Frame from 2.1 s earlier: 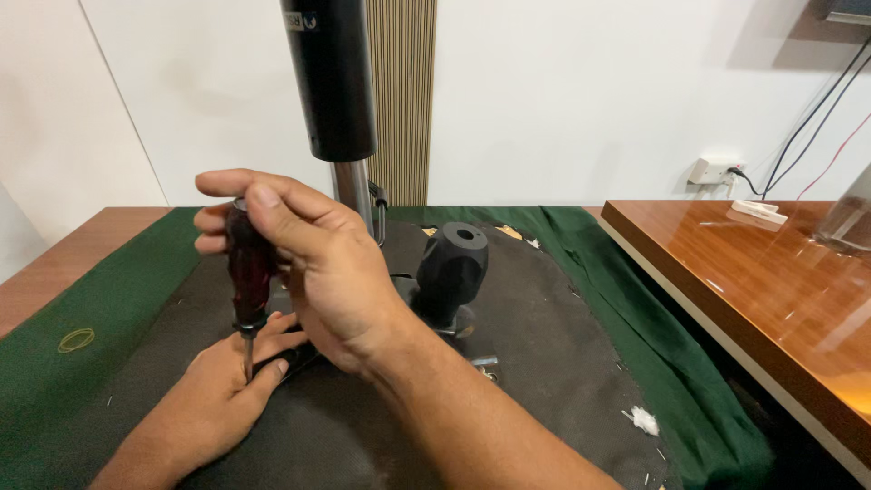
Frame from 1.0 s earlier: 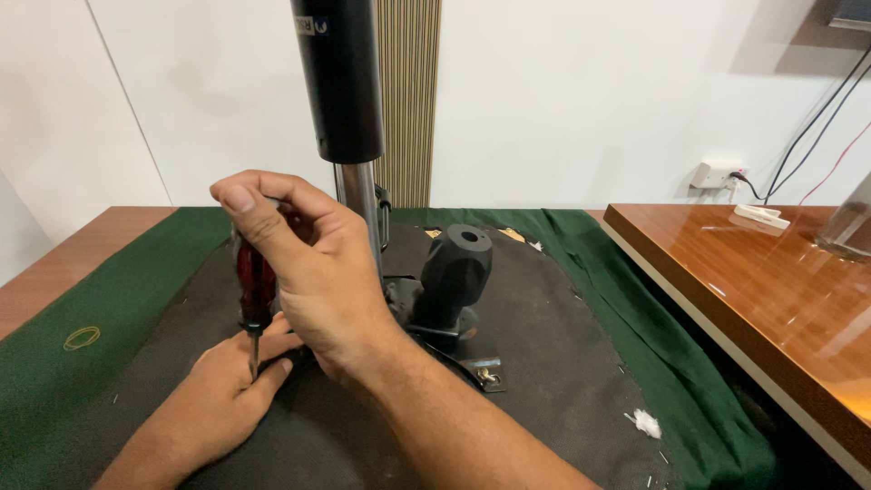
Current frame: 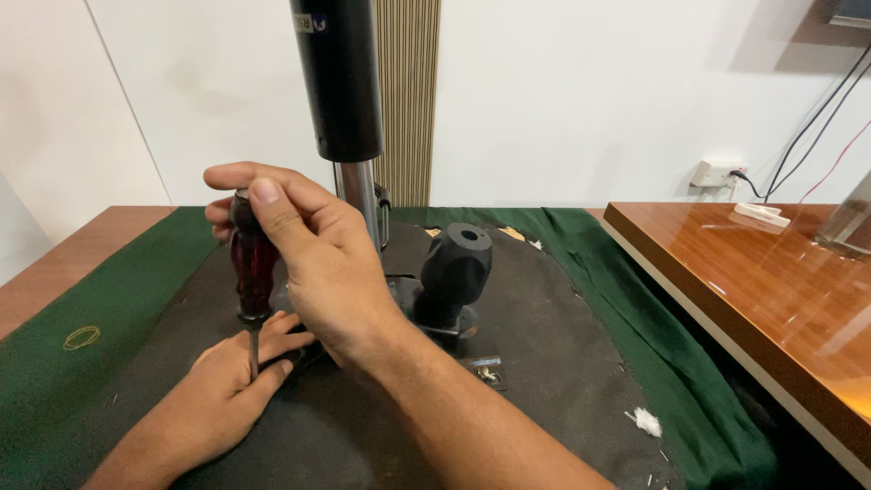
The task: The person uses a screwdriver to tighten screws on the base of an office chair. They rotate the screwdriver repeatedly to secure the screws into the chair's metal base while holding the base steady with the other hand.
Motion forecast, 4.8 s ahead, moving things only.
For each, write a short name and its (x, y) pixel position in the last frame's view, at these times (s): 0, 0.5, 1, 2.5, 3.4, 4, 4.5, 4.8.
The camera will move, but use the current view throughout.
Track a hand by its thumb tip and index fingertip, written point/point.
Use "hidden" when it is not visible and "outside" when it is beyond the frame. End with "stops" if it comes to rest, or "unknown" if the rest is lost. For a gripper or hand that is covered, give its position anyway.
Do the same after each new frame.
red-handled screwdriver: (253, 280) (246, 285) (248, 294) (275, 292) (280, 295) (269, 293) (255, 298) (246, 296)
left hand: (291, 364)/(315, 331) (303, 358)/(316, 337) (316, 385)/(310, 342) (297, 352)/(296, 328) (309, 364)/(309, 341) (306, 364)/(309, 353) (306, 363)/(304, 359) (303, 357)/(317, 351)
right hand: (257, 181)/(210, 180) (231, 204)/(192, 186) (214, 221)/(204, 201) (276, 222)/(263, 187) (273, 220)/(263, 203) (248, 224)/(244, 195) (224, 221)/(220, 204) (227, 224)/(207, 197)

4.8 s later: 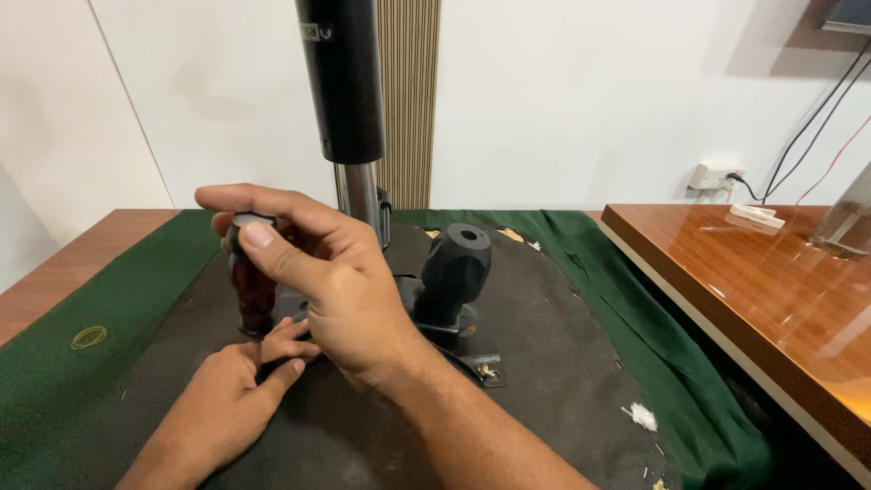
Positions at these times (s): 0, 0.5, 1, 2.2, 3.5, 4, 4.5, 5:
red-handled screwdriver: (255, 295) (269, 298) (278, 295) (281, 294) (270, 294) (264, 293) (264, 296) (272, 289)
left hand: (306, 357)/(320, 352) (305, 364)/(317, 347) (305, 362)/(312, 347) (303, 355)/(307, 352) (300, 360)/(288, 370) (297, 362)/(286, 373) (300, 360)/(297, 364) (304, 353)/(311, 347)
right hand: (237, 226)/(218, 200) (245, 224)/(229, 207) (260, 210)/(249, 195) (271, 228)/(263, 208) (267, 220)/(242, 196) (241, 229)/(246, 202) (240, 228)/(233, 208) (276, 203)/(243, 203)

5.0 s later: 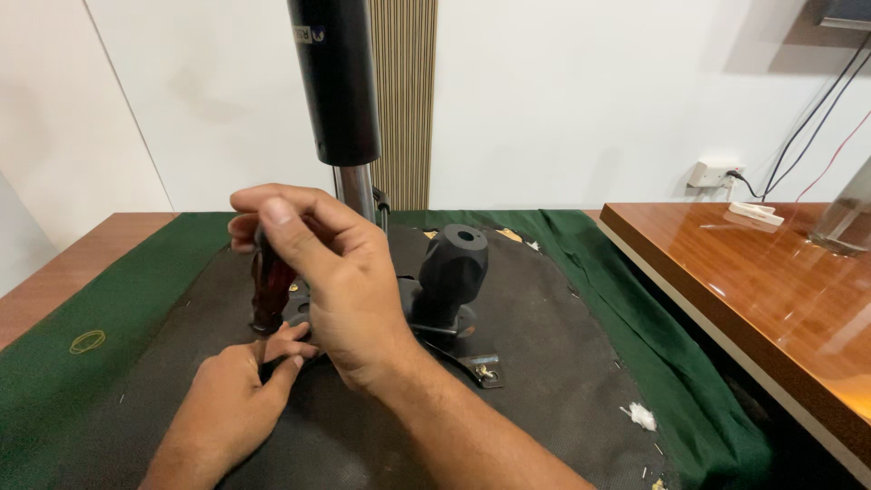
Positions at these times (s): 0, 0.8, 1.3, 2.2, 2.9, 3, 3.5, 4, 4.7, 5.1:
right hand: (272, 205)/(240, 205) (246, 210)/(240, 204) (258, 206)/(238, 203) (288, 194)/(248, 196) (309, 189)/(264, 193) (304, 189)/(263, 193) (304, 196)/(271, 188) (305, 193)/(274, 183) (307, 185)/(264, 186) (278, 198)/(262, 194)

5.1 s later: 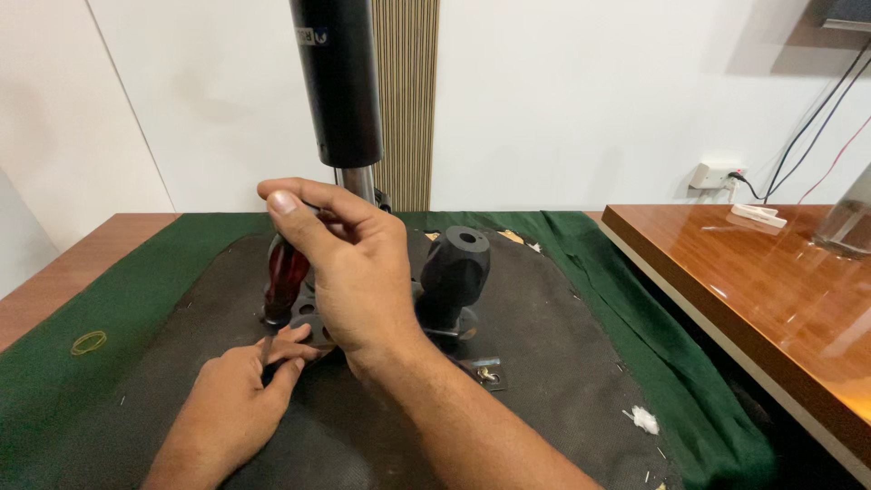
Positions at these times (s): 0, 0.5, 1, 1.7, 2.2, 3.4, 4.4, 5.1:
right hand: (279, 197)/(263, 193) (275, 204)/(267, 201) (276, 201)/(264, 197) (282, 205)/(266, 199) (280, 201)/(260, 202) (292, 189)/(257, 187) (313, 187)/(264, 189) (308, 189)/(263, 185)

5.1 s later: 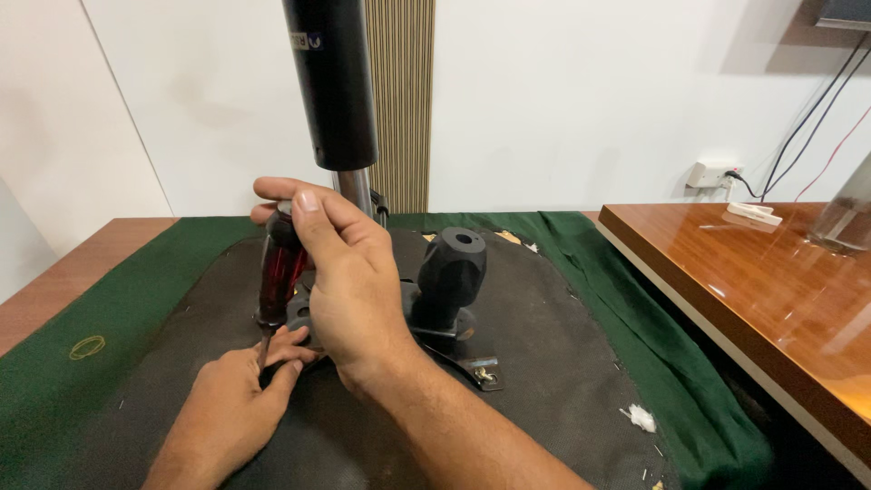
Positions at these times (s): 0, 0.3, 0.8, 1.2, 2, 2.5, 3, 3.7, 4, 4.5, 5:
right hand: (302, 192)/(257, 189) (271, 206)/(258, 190) (268, 204)/(257, 195) (297, 195)/(255, 190) (269, 209)/(258, 202) (270, 203)/(257, 201) (301, 192)/(259, 188) (299, 197)/(268, 182) (270, 208)/(266, 190) (265, 206)/(255, 196) (277, 198)/(261, 185)

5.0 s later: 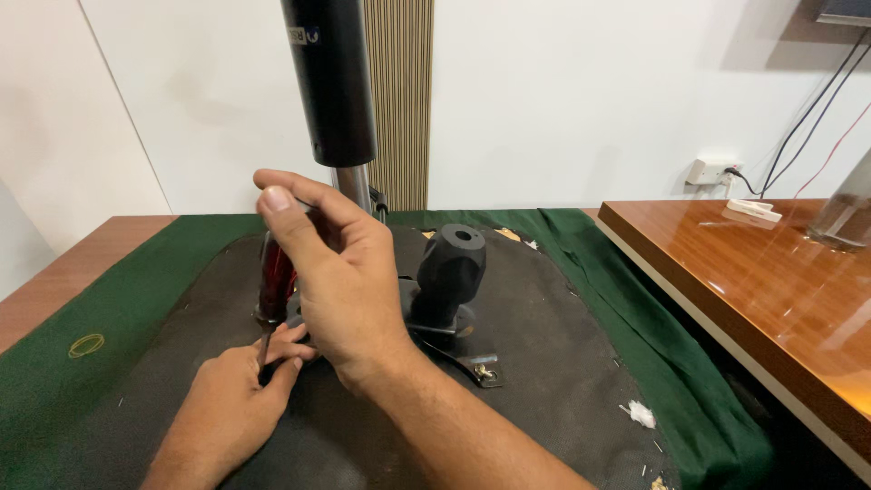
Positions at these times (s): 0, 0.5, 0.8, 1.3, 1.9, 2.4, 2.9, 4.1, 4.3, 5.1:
right hand: (274, 195)/(257, 181) (290, 189)/(250, 180) (259, 207)/(258, 191) (300, 194)/(260, 182) (311, 192)/(262, 188) (293, 202)/(276, 174) (262, 211)/(252, 191) (293, 188)/(251, 177) (291, 186)/(249, 187) (267, 204)/(251, 193)

